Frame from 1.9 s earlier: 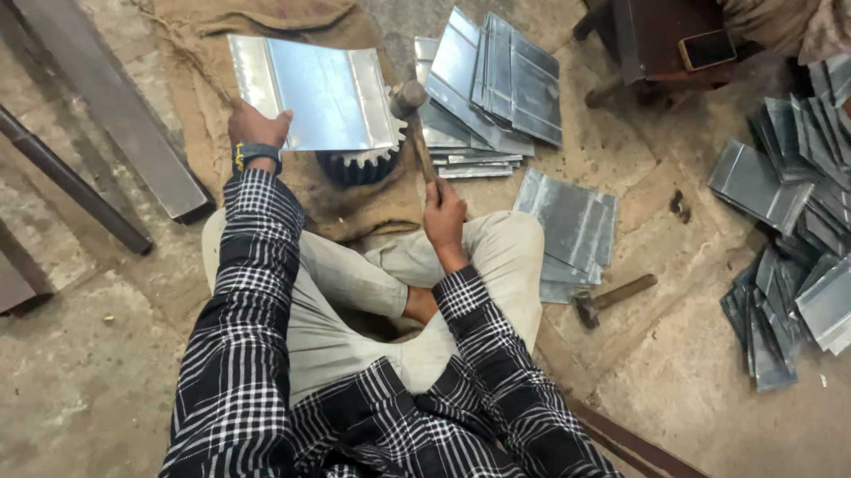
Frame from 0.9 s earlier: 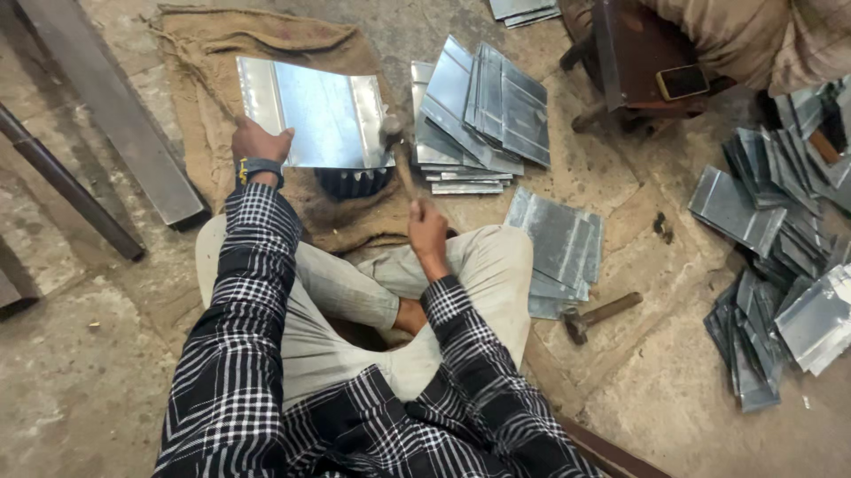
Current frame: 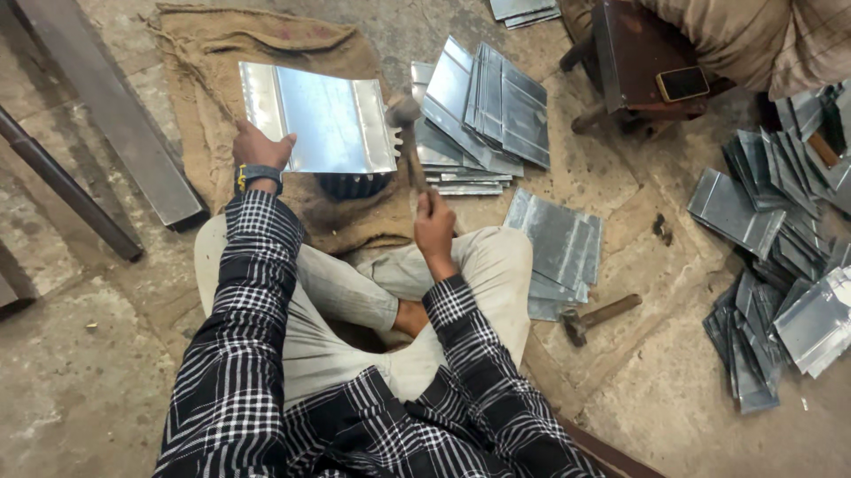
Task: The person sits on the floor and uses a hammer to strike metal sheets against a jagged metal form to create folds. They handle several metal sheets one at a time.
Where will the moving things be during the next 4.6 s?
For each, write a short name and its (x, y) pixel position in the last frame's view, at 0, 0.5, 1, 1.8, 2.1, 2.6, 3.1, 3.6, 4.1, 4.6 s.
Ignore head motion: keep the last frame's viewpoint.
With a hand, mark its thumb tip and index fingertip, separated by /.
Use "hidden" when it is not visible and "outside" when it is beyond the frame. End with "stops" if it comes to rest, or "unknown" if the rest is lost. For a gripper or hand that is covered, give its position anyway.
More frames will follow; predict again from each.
shiny creased metal sheet: (319, 119) (318, 124) (320, 127) (327, 147) (329, 151) (335, 161) (350, 127) (342, 146) (344, 172) (350, 172)
wooden-handled sledge hammer: (412, 153) (411, 157) (408, 166) (441, 137) (422, 140) (450, 152) (476, 159) (447, 157) (414, 177) (433, 151)
left hand: (296, 133)/(240, 123) (293, 138)/(239, 124) (297, 142)/(247, 134) (303, 167)/(257, 159) (305, 169)/(259, 163) (294, 150)/(304, 165) (312, 156)/(335, 133) (310, 163)/(287, 161) (306, 167)/(278, 158) (325, 175)/(293, 172)
right hand: (425, 192)/(428, 186) (427, 193)/(426, 186) (423, 195)/(426, 190) (439, 189)/(435, 191) (429, 187)/(428, 184) (450, 191)/(447, 192) (463, 192)/(466, 194) (443, 196)/(441, 193) (416, 204)/(424, 192) (430, 194)/(437, 179)

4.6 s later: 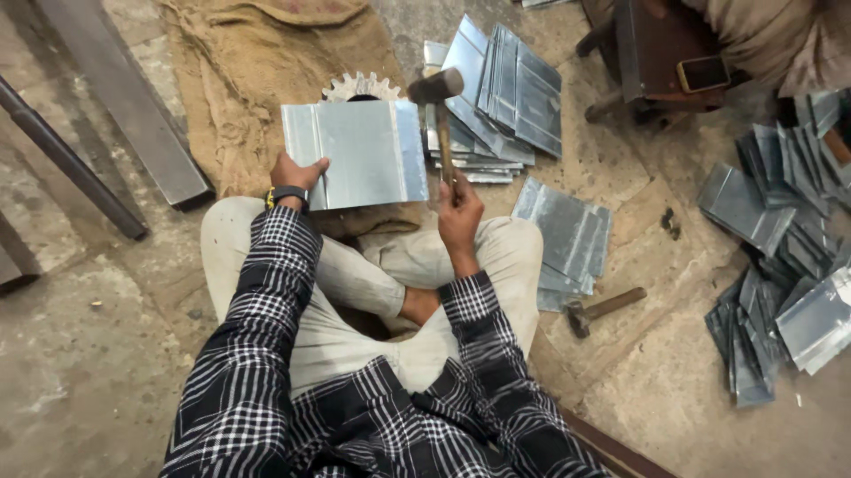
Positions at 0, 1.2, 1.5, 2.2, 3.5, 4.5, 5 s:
shiny creased metal sheet: (356, 154) (357, 149) (358, 152) (358, 153) (353, 142) (354, 125) (349, 116)
wooden-handled sledge hammer: (443, 135) (447, 119) (471, 89) (427, 111) (410, 147) (460, 127) (478, 127)
left hand: (330, 157)/(298, 153) (333, 150)/(291, 146) (334, 156)/(296, 153) (332, 155)/(291, 153) (326, 144)/(290, 147) (328, 125)/(289, 129) (320, 116)/(280, 118)
right hand: (438, 180)/(446, 164) (437, 162)/(453, 132) (458, 157)/(479, 125) (428, 158)/(437, 127) (418, 185)/(425, 150) (447, 172)/(469, 144) (460, 181)/(482, 156)

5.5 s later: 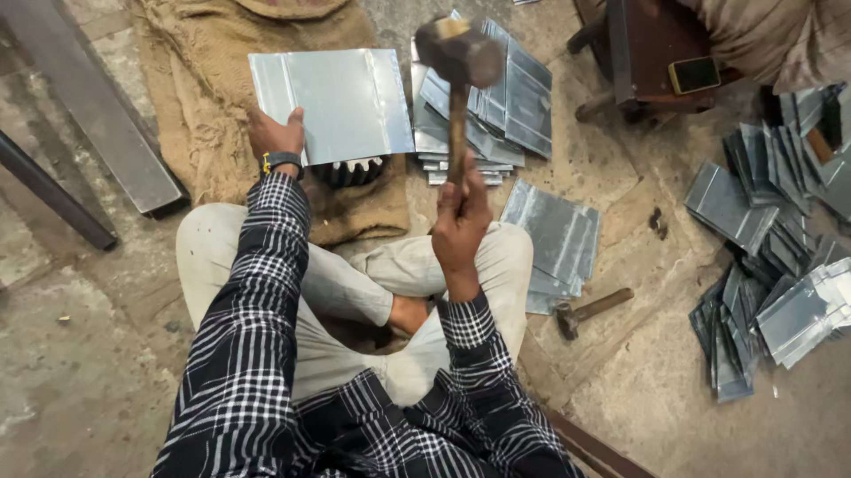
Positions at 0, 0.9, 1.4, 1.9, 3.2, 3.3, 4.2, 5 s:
shiny creased metal sheet: (332, 106) (329, 103) (327, 94) (331, 95) (334, 100) (335, 103) (335, 118) (342, 131)
wooden-handled sledge hammer: (457, 117) (409, 151) (417, 141) (450, 134) (434, 143) (457, 125) (415, 131) (435, 126)
left hand: (304, 104)/(254, 102) (301, 102)/(262, 108) (297, 93)/(256, 99) (299, 92)/(260, 98) (303, 93)/(265, 99) (303, 98)/(267, 105) (302, 117)/(264, 120) (308, 129)/(272, 138)
right hand: (451, 189)/(468, 161) (416, 189)/(422, 166) (423, 187)/(430, 158) (439, 183)/(449, 167) (435, 195)/(442, 173) (452, 191)/(466, 163) (423, 182)/(427, 155) (436, 184)/(445, 156)

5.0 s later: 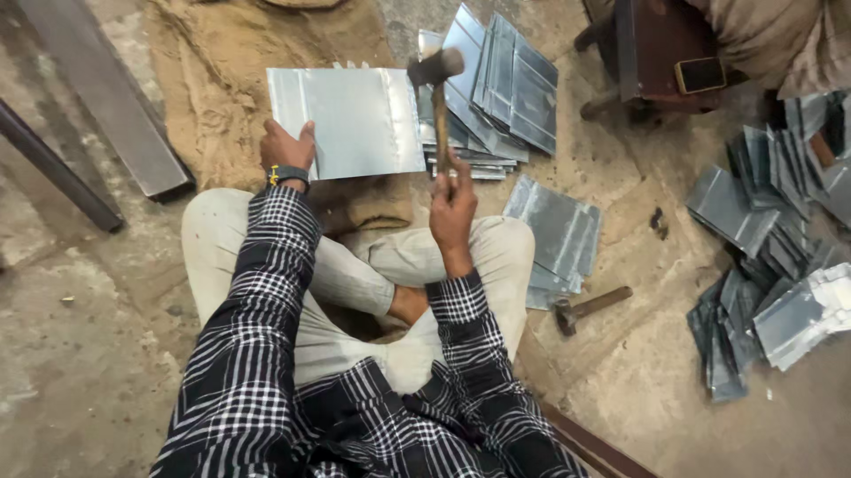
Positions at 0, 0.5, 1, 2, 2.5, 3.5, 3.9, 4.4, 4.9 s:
shiny creased metal sheet: (347, 122) (342, 127) (343, 133) (341, 148) (340, 139) (325, 125) (323, 125) (316, 108) (315, 106)
wooden-handled sledge hammer: (440, 119) (418, 131) (415, 121) (405, 127) (405, 131) (441, 114) (432, 118) (445, 132) (471, 129)
left hand: (313, 120)/(277, 127) (312, 127)/(277, 133) (311, 132)/(276, 139) (312, 150)/(275, 154) (307, 135)/(267, 134) (288, 126)/(250, 128) (286, 126)/(250, 132) (280, 112)/(243, 120) (280, 106)/(241, 115)
right hand: (440, 177)/(449, 150) (422, 170)/(433, 150) (421, 162)/(429, 142) (411, 164)/(420, 140) (405, 162)/(410, 165) (438, 164)/(432, 180) (437, 177)/(433, 193) (441, 188)/(443, 209) (456, 186)/(447, 204)

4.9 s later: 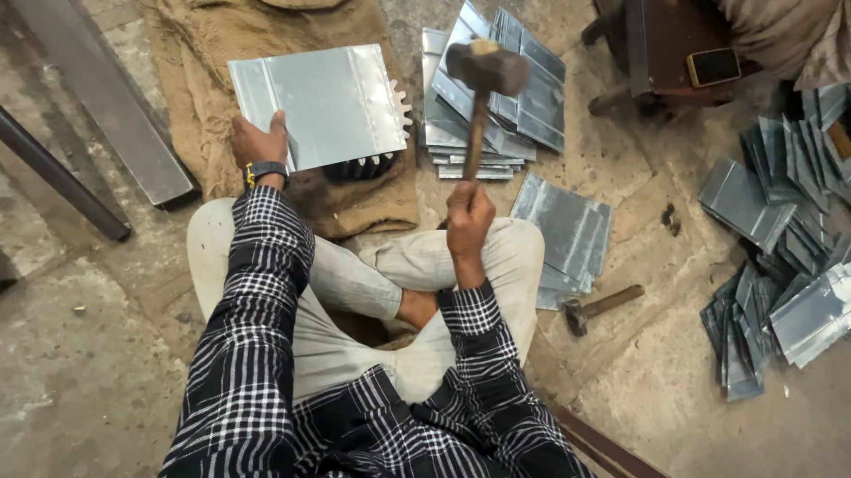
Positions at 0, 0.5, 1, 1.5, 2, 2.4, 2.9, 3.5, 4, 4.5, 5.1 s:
shiny creased metal sheet: (319, 108) (313, 105) (315, 102) (309, 98) (324, 112) (357, 125) (332, 137) (326, 132) (322, 126) (330, 128) (364, 130)
wooden-handled sledge hammer: (477, 129) (450, 128) (453, 139) (447, 147) (446, 149) (468, 141) (455, 147) (413, 157) (426, 154) (411, 158) (494, 142)
left hand: (283, 109)/(245, 120) (277, 108)/(239, 120) (278, 104)/(238, 113) (276, 102)/(239, 117) (303, 137)/(258, 138) (407, 180)/(397, 166) (376, 115)/(326, 96) (261, 125)/(245, 131) (280, 128)/(250, 129) (292, 130)/(270, 123) (327, 150)/(340, 140)
right hand: (462, 186)/(454, 205) (448, 187)/(442, 202) (452, 197)/(447, 213) (446, 201)/(442, 215) (452, 191)/(449, 205) (467, 189)/(459, 203) (457, 192)/(451, 206) (425, 197)/(421, 213) (435, 194)/(432, 211) (419, 192)/(425, 210) (486, 185)/(472, 203)

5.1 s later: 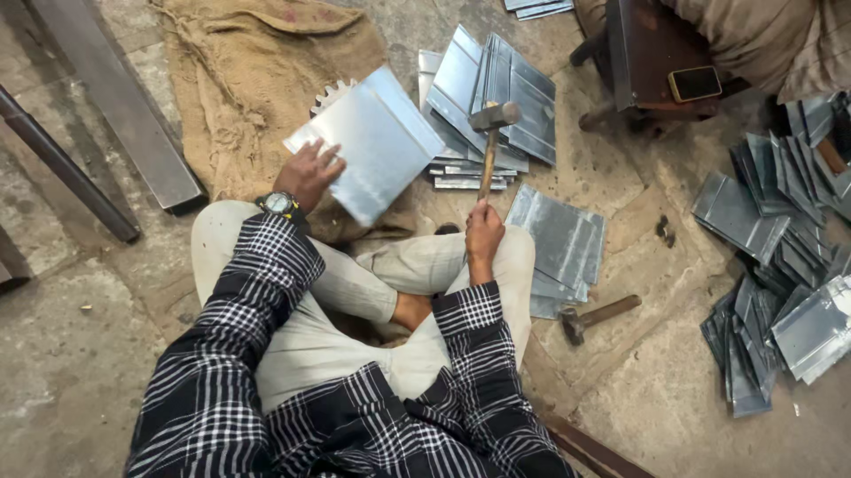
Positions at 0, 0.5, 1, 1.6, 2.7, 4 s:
shiny creased metal sheet: (366, 145) (355, 142) (348, 158) (360, 170) (356, 161) (361, 159)
wooden-handled sledge hammer: (489, 157) (450, 154) (440, 151) (674, 105) (412, 146) (612, 80)
left hand: (330, 163)/(342, 154) (335, 162)/(321, 144) (320, 163)/(286, 147) (328, 178)/(290, 169) (326, 167)/(293, 164) (327, 163)/(294, 163)
right hand: (482, 198)/(470, 216) (452, 193)/(442, 211) (442, 196)/(435, 215) (542, 129)/(523, 117) (420, 168)/(425, 181) (517, 155)/(499, 163)

